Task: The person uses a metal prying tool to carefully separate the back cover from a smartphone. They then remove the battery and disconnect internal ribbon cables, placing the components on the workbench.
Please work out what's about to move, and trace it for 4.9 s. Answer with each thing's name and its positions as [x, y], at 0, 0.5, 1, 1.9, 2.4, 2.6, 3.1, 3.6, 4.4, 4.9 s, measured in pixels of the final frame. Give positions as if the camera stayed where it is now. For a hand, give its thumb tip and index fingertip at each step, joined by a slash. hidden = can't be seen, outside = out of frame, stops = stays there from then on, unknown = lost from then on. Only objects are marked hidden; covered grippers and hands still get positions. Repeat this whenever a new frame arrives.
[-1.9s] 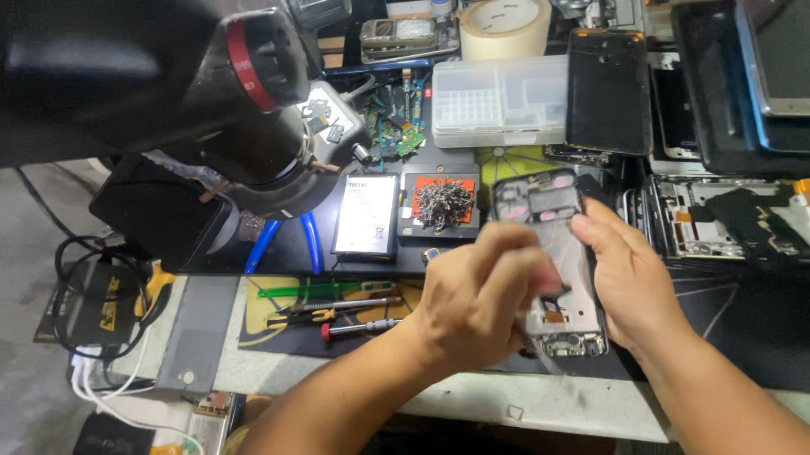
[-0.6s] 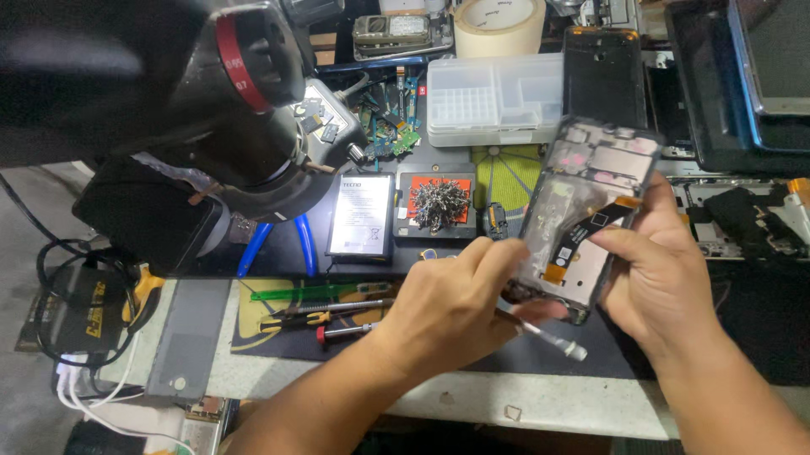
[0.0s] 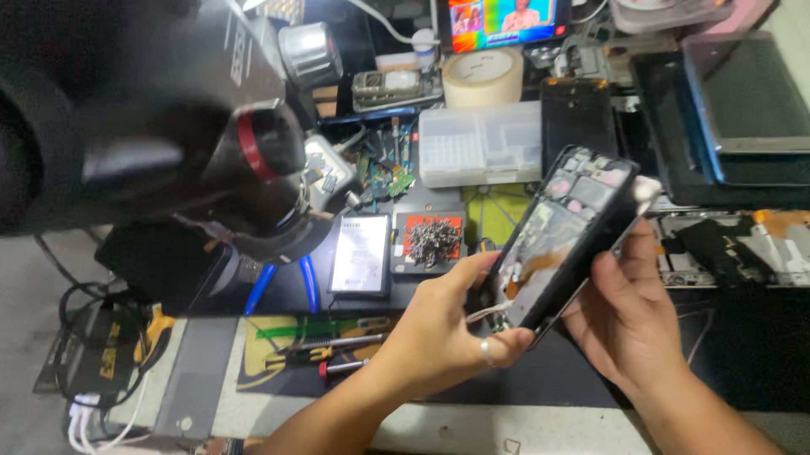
black smartphone mid-frame: [557, 238] [536, 219] [529, 220] [596, 232] [593, 229] [598, 229] [607, 222] [617, 218] [600, 219] [581, 212]
phone display panel with ribbon cable: [607, 240] [597, 223] [608, 223] [595, 234] [589, 229] [588, 227] [592, 225] [603, 227] [656, 240] [641, 238]
metal prying tool: [487, 312] [464, 295] [463, 296] [487, 337] [492, 379] [494, 385] [508, 357] [515, 346] [484, 311] [475, 321]
small green circuit board: hidden hidden hidden [511, 300] [503, 294] [504, 293] [496, 271] [505, 268] [506, 286] [496, 283]
left hand: [524, 339]/[505, 261] [512, 323]/[490, 245] [509, 318]/[492, 263] [527, 351]/[478, 288] [529, 337]/[510, 313] [533, 339]/[505, 315] [528, 333]/[522, 291] [528, 335]/[526, 292] [511, 321]/[495, 284] [512, 310]/[484, 270]
right hand: [605, 252]/[614, 198] [560, 289]/[612, 189] [566, 284]/[632, 185] [594, 273]/[611, 181] [591, 278]/[603, 183] [597, 282]/[601, 188] [595, 281]/[611, 185] [601, 280]/[635, 187] [583, 283]/[560, 232] [560, 286]/[569, 240]

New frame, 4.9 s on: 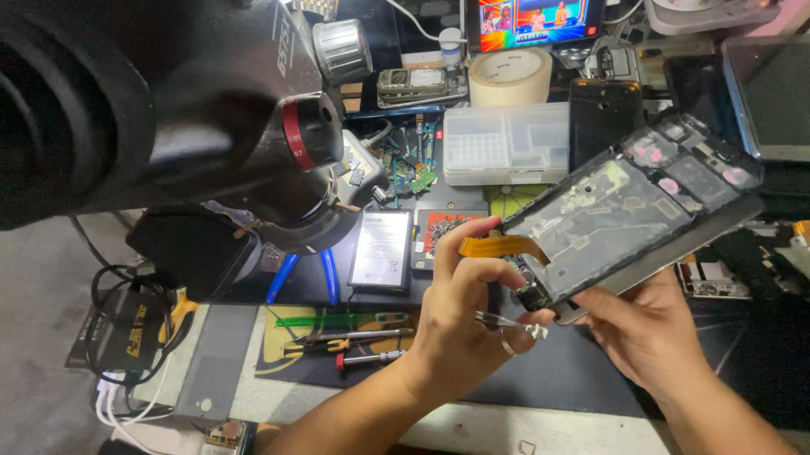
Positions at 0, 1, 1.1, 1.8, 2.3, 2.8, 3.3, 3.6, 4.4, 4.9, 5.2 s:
black smartphone mid-frame: [623, 217] [584, 240] [542, 308] [530, 375] [530, 390] stops
phone display panel with ribbon cable: [677, 248] [674, 257] [700, 209] [634, 230] [536, 284] [535, 296] [532, 344] [518, 341] [384, 429] [197, 369] [223, 387]
metal prying tool: [504, 322] [406, 328] [384, 361] [458, 419] outside outside outside outside outside [300, 445] [263, 418]
small green circuit board: [526, 286] [453, 296] [422, 341] [456, 385] [449, 373] stops
left hand: [541, 314]/[517, 272] [468, 343]/[445, 279] [438, 388]/[422, 315] [446, 431]/[465, 370] [503, 423]/[514, 410] [528, 405]/[533, 393] [487, 424]/[487, 421] [441, 410]/[420, 369] outside/[370, 421] [181, 427]/[173, 389] [221, 420]/[217, 387]
right hand: [588, 293]/[600, 246] [625, 270]/[638, 220] [653, 247]/[672, 222] [624, 241]/[619, 236] [551, 272]/[532, 273] [552, 278]/[528, 278] [581, 288]/[555, 242] [541, 321]/[546, 283] [507, 379]/[484, 344] [517, 349]/[493, 332] [513, 350]/[493, 333]

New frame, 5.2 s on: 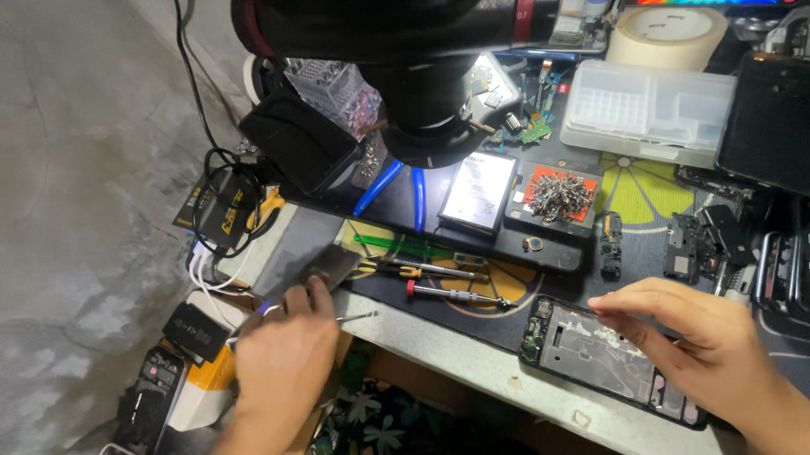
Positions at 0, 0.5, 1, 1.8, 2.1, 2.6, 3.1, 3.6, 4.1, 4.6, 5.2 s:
black smartphone mid-frame: [610, 360] [610, 360] [610, 360] [610, 360] [610, 360] [603, 357] [604, 355] [604, 356] [603, 357] [608, 357] [622, 339]
phone display panel with ribbon cable: [314, 281] [395, 339] [395, 313] [390, 296] [396, 289] stops
metal prying tool: [342, 320] [359, 346] [377, 374] [390, 328] [425, 406] [465, 295] [503, 324] [516, 334] [501, 318] [538, 311] [578, 321]
small green circuit board: [537, 331] [537, 331] [537, 331] [537, 331] [537, 331] [557, 316] [561, 313] [565, 313] [559, 321] [564, 319] [573, 293]
silver screwdriver with red cap: [458, 294] [458, 294] [458, 294] [450, 278] [458, 278] stops
left hand: [307, 309]/[308, 280] [377, 370]/[395, 336] [383, 346]/[388, 301] [342, 326]/[394, 282] [436, 362]/[445, 330] [534, 288]/[526, 292] [568, 321]/[552, 309] [574, 334]/[557, 318] [553, 327]/[541, 304] [555, 328]/[561, 319] [562, 362]/[564, 348]
right hand: [616, 323]/[599, 299] [614, 325]/[602, 299] [624, 321]/[613, 294] [631, 323]/[624, 309] [595, 355]/[595, 307] [591, 397]/[612, 307] [589, 397]/[608, 302] [588, 398]/[607, 301] [588, 397]/[607, 300] [591, 397]/[614, 305] [593, 383]/[613, 278]

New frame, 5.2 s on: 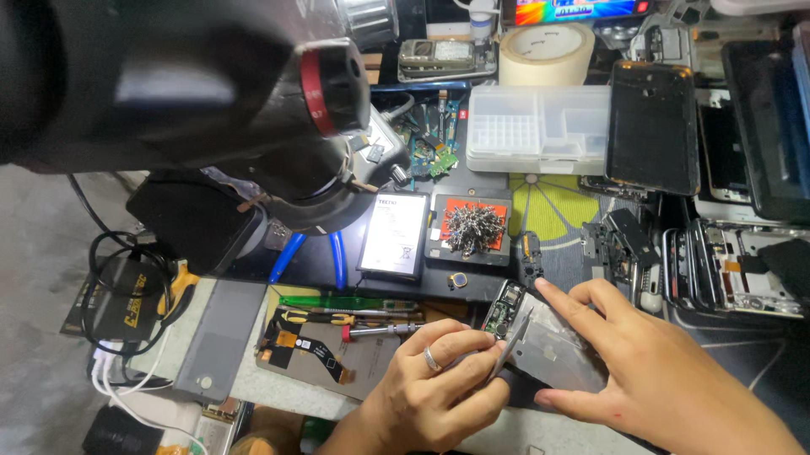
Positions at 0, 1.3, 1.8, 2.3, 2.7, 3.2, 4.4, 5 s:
black smartphone mid-frame: [557, 348] [546, 376] [541, 365] [532, 366] [557, 411] [555, 421] stops
metal prying tool: [506, 348] [415, 370] [417, 374] [415, 397] [430, 434] [448, 433] [493, 392] [494, 392]
small green circuit board: [502, 312] [500, 341] [507, 342] [498, 344] [511, 346] stops
left hand: [498, 394]/[496, 380] [457, 338]/[442, 325] [464, 345]/[449, 332] [468, 366]/[457, 356] [469, 404]/[469, 394] [476, 401]/[479, 388] [494, 443]/[500, 420] [488, 450]/[504, 404]
right hand: [538, 399]/[542, 283] [542, 421]/[537, 323] [548, 436]/[512, 368] [531, 422]/[507, 364] [535, 425]/[521, 367] [543, 413]/[530, 371] [551, 399]/[530, 368] [566, 398]/[530, 368]

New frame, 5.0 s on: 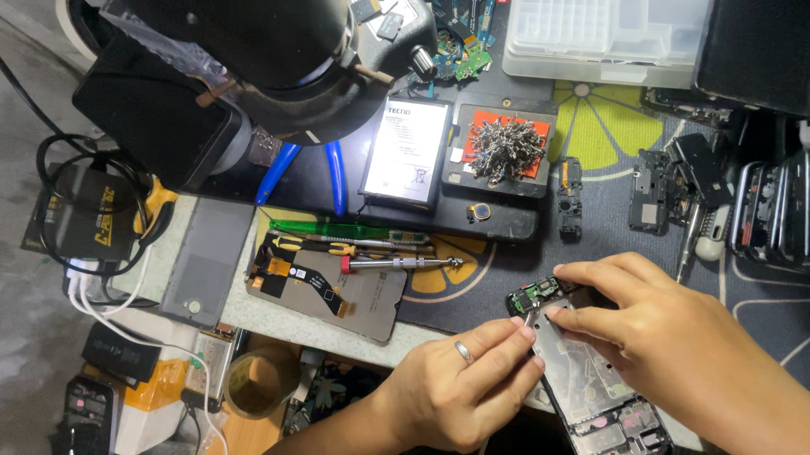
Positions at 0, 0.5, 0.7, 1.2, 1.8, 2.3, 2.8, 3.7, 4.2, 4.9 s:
black smartphone mid-frame: [586, 377] [581, 375] [577, 373] [573, 375] [547, 375] [542, 371] [550, 372] stops
metal prying tool: [519, 341] [520, 334] [520, 333] [485, 359] [499, 333] [499, 348] [498, 363] [502, 359] [484, 276] [498, 356]
small green circuit board: [537, 293] [537, 293] [534, 297] [535, 291] [539, 279] [539, 277] [543, 278] [536, 277] [536, 279] [590, 218]
left hand: [507, 401]/[531, 356] [514, 387]/[529, 351] [517, 381]/[528, 355] [493, 366]/[511, 330] [511, 379]/[526, 343] [509, 357]/[523, 306] [508, 336]/[528, 286] [503, 339]/[526, 291] [512, 343]/[527, 293] [496, 337]/[522, 289]
right hand: [593, 347]/[555, 314] [566, 309]/[548, 275] [564, 305]/[565, 282] [559, 295]/[567, 276] [561, 283]/[571, 273] [564, 286]/[576, 276] [563, 287]/[573, 270] [548, 285]/[560, 267] [556, 285]/[563, 275] [605, 239]/[591, 231]

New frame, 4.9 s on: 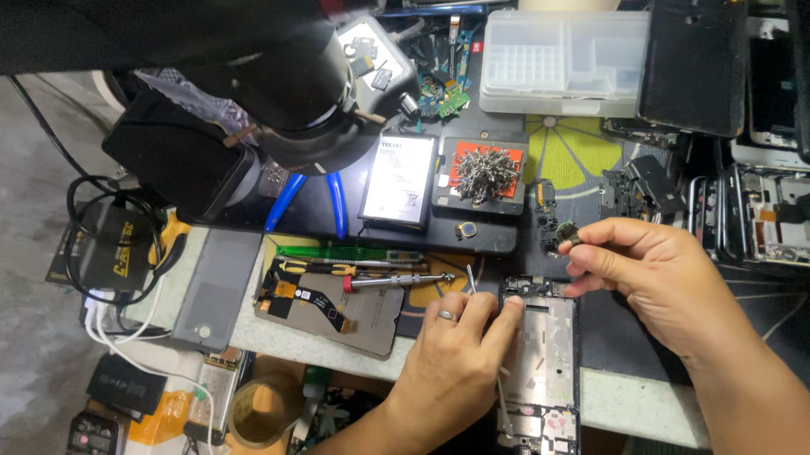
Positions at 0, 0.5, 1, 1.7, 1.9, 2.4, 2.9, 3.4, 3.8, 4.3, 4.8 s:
metal prying tool: [494, 360] [458, 397] [446, 390] [452, 391] [454, 389] [452, 387] [450, 380] [448, 373] [445, 371] [445, 375] [451, 378]
small green circuit board: [568, 234] [523, 314] [508, 327] [508, 323] [509, 324] [508, 297] [513, 294] [516, 302] [513, 306] [510, 311] [507, 314]
left hand: [491, 343]/[512, 298] [517, 351]/[500, 331] [505, 342]/[499, 331] [506, 340]/[501, 326] [508, 342]/[504, 326] [505, 331]/[500, 317] [500, 329]/[492, 319] [501, 324]/[490, 316] stops
right hand: [583, 251]/[571, 245] [539, 321]/[536, 318] [522, 336]/[519, 330] [524, 333]/[516, 322] [525, 334]/[518, 321] [525, 319]/[517, 314] [534, 311]/[520, 299] [524, 331]/[513, 294] [533, 306]/[511, 292] [528, 314]/[508, 300] [527, 317]/[508, 308]

